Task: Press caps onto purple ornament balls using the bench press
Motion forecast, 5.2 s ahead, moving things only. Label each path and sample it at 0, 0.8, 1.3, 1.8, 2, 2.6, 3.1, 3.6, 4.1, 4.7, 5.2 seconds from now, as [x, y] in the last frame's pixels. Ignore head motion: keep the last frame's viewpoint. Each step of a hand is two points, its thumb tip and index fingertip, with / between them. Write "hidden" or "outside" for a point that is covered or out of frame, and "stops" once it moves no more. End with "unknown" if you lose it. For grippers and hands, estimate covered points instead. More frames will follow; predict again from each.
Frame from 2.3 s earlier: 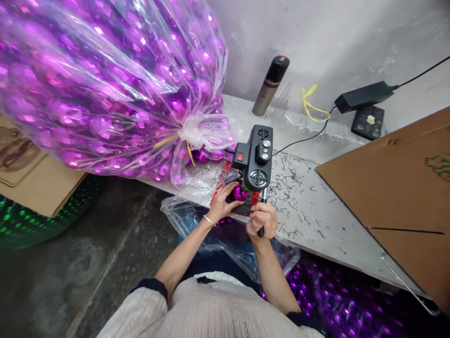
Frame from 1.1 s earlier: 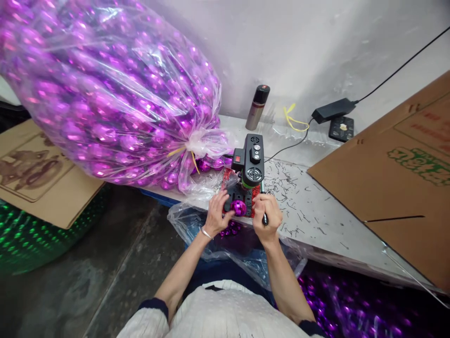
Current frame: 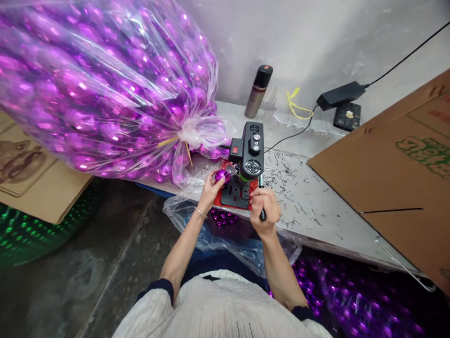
black press lever handle: [263, 214] [262, 215] [260, 216] [261, 216] [270, 212] [265, 214] [264, 213] [274, 208] [272, 212] [260, 217] [258, 216]
purple ornament ball: [222, 177] [238, 187] [239, 185] [238, 185] [239, 186] [234, 231] hidden hidden hidden hidden hidden
purple ornament ball: hidden hidden hidden hidden hidden hidden hidden [228, 179] [239, 188] stops
left hand: [225, 178]/[220, 170] [242, 196]/[236, 180] [242, 197]/[236, 180] [243, 197]/[236, 180] [243, 197]/[236, 179] [221, 187]/[218, 176] [221, 155]/[211, 151] [233, 184]/[225, 177] [242, 196]/[236, 181] stops
right hand: [256, 197]/[249, 204] [255, 200]/[248, 204] [252, 204]/[247, 204] [256, 202]/[249, 206] [261, 194]/[253, 203] [258, 197]/[251, 206] [257, 197]/[251, 206] [264, 188]/[257, 198] [261, 193]/[255, 201] [254, 203]/[248, 205] [254, 204]/[248, 206]

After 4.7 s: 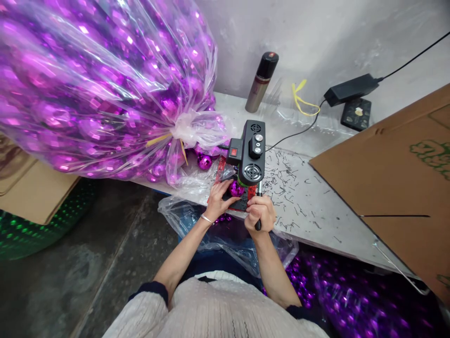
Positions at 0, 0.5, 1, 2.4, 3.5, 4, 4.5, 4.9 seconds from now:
purple ornament ball: [205, 162] [205, 162] [205, 162] [205, 170] [216, 183] [229, 188] [236, 188] [237, 188]
left hand: [240, 198]/[233, 181] [240, 197]/[234, 180] [240, 195]/[234, 179] [207, 170]/[203, 159] [207, 178]/[215, 179] [234, 194]/[225, 178] [243, 195]/[236, 179] [243, 195]/[237, 179]

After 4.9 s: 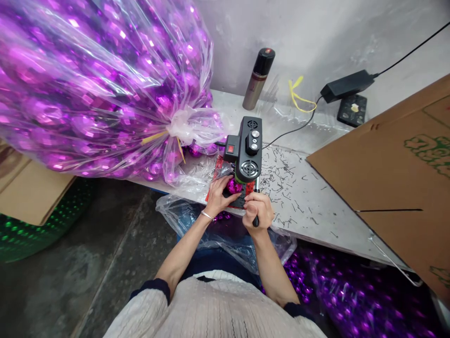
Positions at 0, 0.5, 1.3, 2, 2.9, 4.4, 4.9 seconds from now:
black press lever handle: [256, 220] [254, 220] [263, 219] [257, 219] [270, 216] [255, 219] [263, 217]
purple ornament ball: [234, 186] [234, 186] [244, 214] hidden hidden hidden hidden
purple ornament ball: hidden hidden [192, 152] [204, 159] [223, 188] [233, 186] [232, 192]
left hand: [241, 193]/[234, 177] [242, 193]/[234, 177] [233, 214]/[227, 192] [210, 163]/[203, 149] [226, 188]/[221, 177] [241, 194]/[232, 177] [238, 199]/[231, 181]
right hand: [249, 205]/[242, 206] [249, 207]/[242, 206] [257, 199]/[249, 206] [252, 202]/[244, 207] [260, 195]/[251, 203] [251, 206]/[243, 206] [257, 200]/[247, 206]

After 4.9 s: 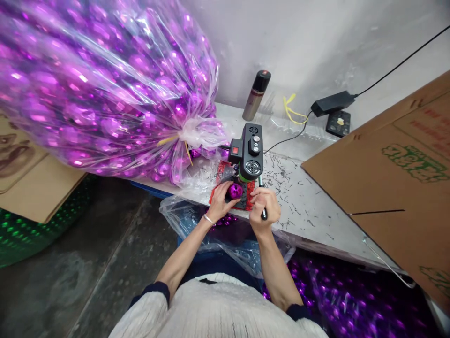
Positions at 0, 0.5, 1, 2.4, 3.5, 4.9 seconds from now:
purple ornament ball: [236, 191] [215, 234] hidden hidden hidden hidden
purple ornament ball: hidden hidden [213, 165] [236, 188] [235, 205] hidden
purple ornament ball: hidden hidden hidden [195, 169] [195, 169] [230, 187]
left hand: [240, 201]/[233, 184] [209, 161]/[207, 153] [218, 164]/[212, 158] [241, 196]/[232, 181] [238, 218]/[229, 195] [236, 192]/[226, 180]

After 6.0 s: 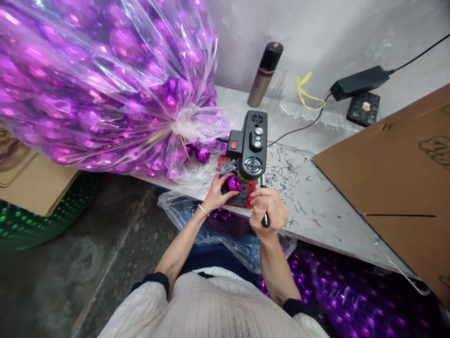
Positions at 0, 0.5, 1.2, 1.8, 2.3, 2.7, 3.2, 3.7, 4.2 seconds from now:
black press lever handle: [266, 220] [264, 220] [257, 220] [250, 216] [265, 219] [260, 219] [268, 217] [270, 217] [260, 220]
purple ornament ball: [235, 183] [236, 185] [236, 184] [236, 185] [233, 208] hidden hidden hidden hidden
purple ornament ball: [202, 153] [202, 153] [202, 153] [202, 153] [202, 153] [202, 153] [213, 181] [235, 184] [237, 184]
left hand: [239, 193]/[233, 175] [241, 194]/[236, 176] [240, 195]/[236, 176] [239, 194]/[235, 175] [235, 220]/[233, 199] [209, 157]/[202, 147] [219, 184]/[212, 171] [239, 192]/[234, 174] [241, 194]/[234, 175]
right hand: [258, 199]/[250, 205] [256, 200]/[248, 205] [252, 205]/[245, 206] [249, 206]/[242, 206] [259, 198]/[250, 205] [255, 200]/[247, 207] [260, 196]/[251, 204] [262, 195]/[252, 202] [254, 202]/[246, 205]

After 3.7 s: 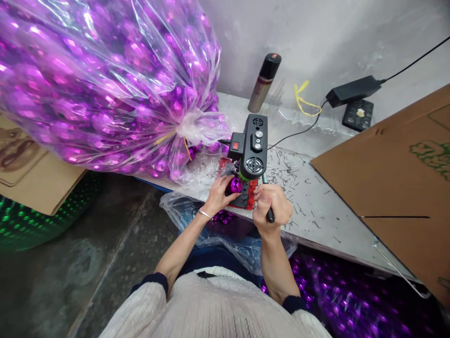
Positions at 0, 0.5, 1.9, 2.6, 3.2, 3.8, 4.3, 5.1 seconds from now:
black press lever handle: [270, 215] [261, 218] [262, 216] [261, 217] [270, 214] [258, 218] [257, 218] [269, 212]
purple ornament ball: [236, 185] [238, 185] [237, 224] hidden hidden hidden hidden hidden
purple ornament ball: hidden hidden hidden [212, 156] [234, 186] [237, 185] [237, 184] [233, 198]
left hand: [240, 194]/[235, 176] [242, 195]/[235, 177] [233, 220]/[227, 193] [219, 160]/[212, 151] [238, 192]/[230, 177] [243, 194]/[235, 177] [243, 193]/[235, 177] [239, 206]/[234, 188]
right hand: [262, 193]/[253, 201] [255, 201]/[247, 204] [257, 199]/[249, 206] [256, 200]/[248, 205] [261, 193]/[253, 201] [254, 202]/[246, 204] [252, 206]/[245, 205] [261, 195]/[252, 202]

